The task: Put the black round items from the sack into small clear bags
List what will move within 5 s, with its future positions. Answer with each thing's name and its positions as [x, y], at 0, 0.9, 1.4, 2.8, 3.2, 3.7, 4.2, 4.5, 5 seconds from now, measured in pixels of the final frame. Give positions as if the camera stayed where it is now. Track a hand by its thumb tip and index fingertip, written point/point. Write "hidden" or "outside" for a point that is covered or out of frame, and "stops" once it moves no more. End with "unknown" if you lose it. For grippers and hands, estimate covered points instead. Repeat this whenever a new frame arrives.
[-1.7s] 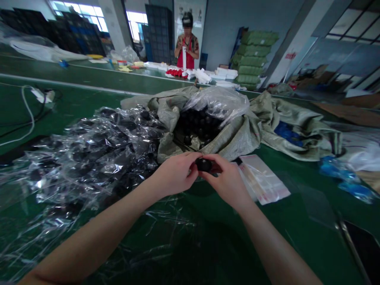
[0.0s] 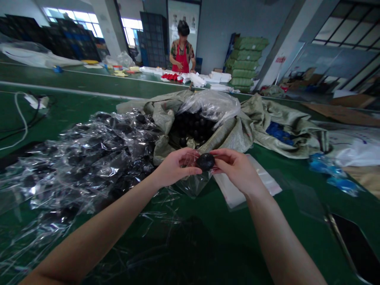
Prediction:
black oval item: [205, 162] [207, 165] [207, 173] [192, 196] [194, 198] [193, 191] [196, 190] [196, 194] [199, 194]
small clear bag: [195, 180] [201, 177] [202, 186] [192, 195] [195, 196] [194, 186] [197, 186] [198, 190] [199, 190]
left hand: [202, 172]/[201, 157] [205, 175]/[198, 174] [207, 184]/[201, 180] [185, 194]/[184, 175] [189, 193]/[191, 189] [188, 177]/[186, 178] stops
right hand: [213, 160]/[209, 154] [213, 160]/[211, 156] [219, 162]/[216, 156] [200, 180]/[198, 173] [202, 182]/[200, 176] [208, 178]/[210, 173] [210, 178]/[208, 179] stops

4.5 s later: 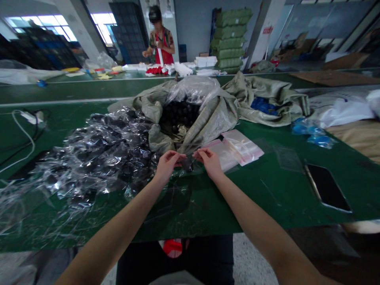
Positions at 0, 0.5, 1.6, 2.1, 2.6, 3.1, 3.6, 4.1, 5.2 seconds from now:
left hand: [181, 153]/[179, 156] [181, 152]/[180, 156] [199, 151]/[199, 151] [197, 148]/[198, 150] [195, 146]/[195, 147] [195, 148]/[196, 151] [165, 135]/[159, 142] [188, 159]/[185, 159] [184, 161]/[185, 161]
right hand: [198, 150]/[198, 152] [199, 151]/[198, 152] [200, 153]/[196, 152] [200, 154]/[196, 152] [199, 153]/[197, 152] [198, 154]/[196, 154] [202, 150]/[202, 151] [200, 150]/[201, 149] [200, 160]/[200, 158]

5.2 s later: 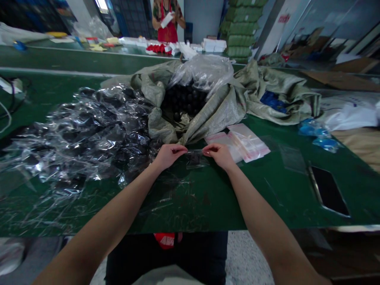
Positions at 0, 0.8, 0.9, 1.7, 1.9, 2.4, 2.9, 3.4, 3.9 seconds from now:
black oval item: [194, 160] [196, 159] [196, 159] [197, 157] [197, 158] [197, 156] [195, 151] stops
small clear bag: [195, 159] [196, 158] [196, 157] [198, 157] [198, 157] [199, 155] [196, 151] stops
left hand: [187, 152]/[188, 152] [183, 151]/[186, 152] [183, 150]/[186, 150] [193, 159]/[190, 165] [193, 159]/[189, 161] [199, 157]/[196, 151] [194, 154]/[193, 149] stops

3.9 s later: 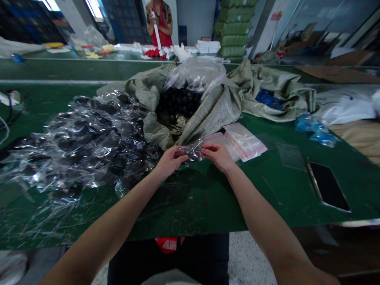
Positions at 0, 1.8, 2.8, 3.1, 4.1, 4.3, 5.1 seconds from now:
black oval item: hidden hidden [190, 133] [178, 131] hidden hidden hidden
small clear bag: hidden [217, 148] [220, 132] [215, 135] [199, 142] [187, 145] [174, 133]
right hand: [202, 150]/[202, 147] [225, 143]/[224, 145] [225, 133]/[223, 138] [218, 137]/[221, 138] [212, 137]/[210, 140] [188, 131]/[190, 142] [176, 121]/[178, 126]

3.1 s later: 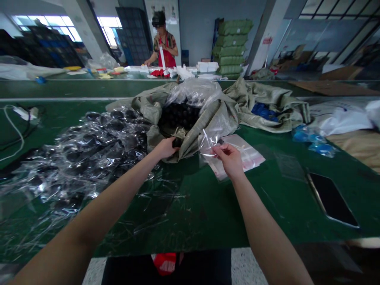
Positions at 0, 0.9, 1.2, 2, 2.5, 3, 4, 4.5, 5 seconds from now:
black oval item: [177, 142] hidden hidden hidden hidden hidden hidden hidden [173, 126]
small clear bag: [211, 146] [195, 153] [184, 156] [171, 145] [169, 145] [170, 141] [168, 130] [156, 132] [163, 138]
left hand: [178, 147]/[177, 139] [185, 147]/[185, 147] [180, 147]/[180, 146] [172, 140]/[174, 138] [167, 141]/[167, 143] [163, 137]/[162, 142] [156, 135]/[155, 142] [150, 132]/[149, 133] [156, 136]/[156, 136]
right hand: [214, 148]/[217, 149] [207, 148]/[206, 151] [184, 143]/[186, 153] [174, 134]/[175, 138] [172, 135]/[175, 140] [173, 137]/[175, 135] [179, 135]/[176, 130] [176, 142]/[170, 136] [173, 127]/[174, 125]

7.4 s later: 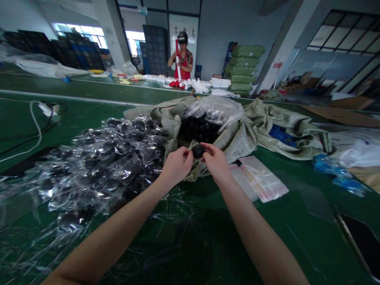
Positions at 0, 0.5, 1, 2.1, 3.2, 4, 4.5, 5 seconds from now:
black oval item: [198, 151] [197, 152] [193, 156] [195, 164] [193, 167] [182, 170] stops
small clear bag: [194, 162] [195, 162] [194, 161] [195, 161] [194, 162] [182, 164] stops
left hand: [192, 152]/[192, 158] [191, 152]/[192, 159] [185, 149]/[185, 157] [189, 151]/[188, 159] [191, 154]/[188, 152] [180, 147]/[181, 151] stops
right hand: [203, 154]/[198, 143] [205, 148]/[201, 145] [206, 146]/[204, 144] [203, 147]/[204, 150] [199, 148]/[199, 151] [188, 162]/[190, 161] [190, 156]/[191, 158] [193, 155]/[193, 158]

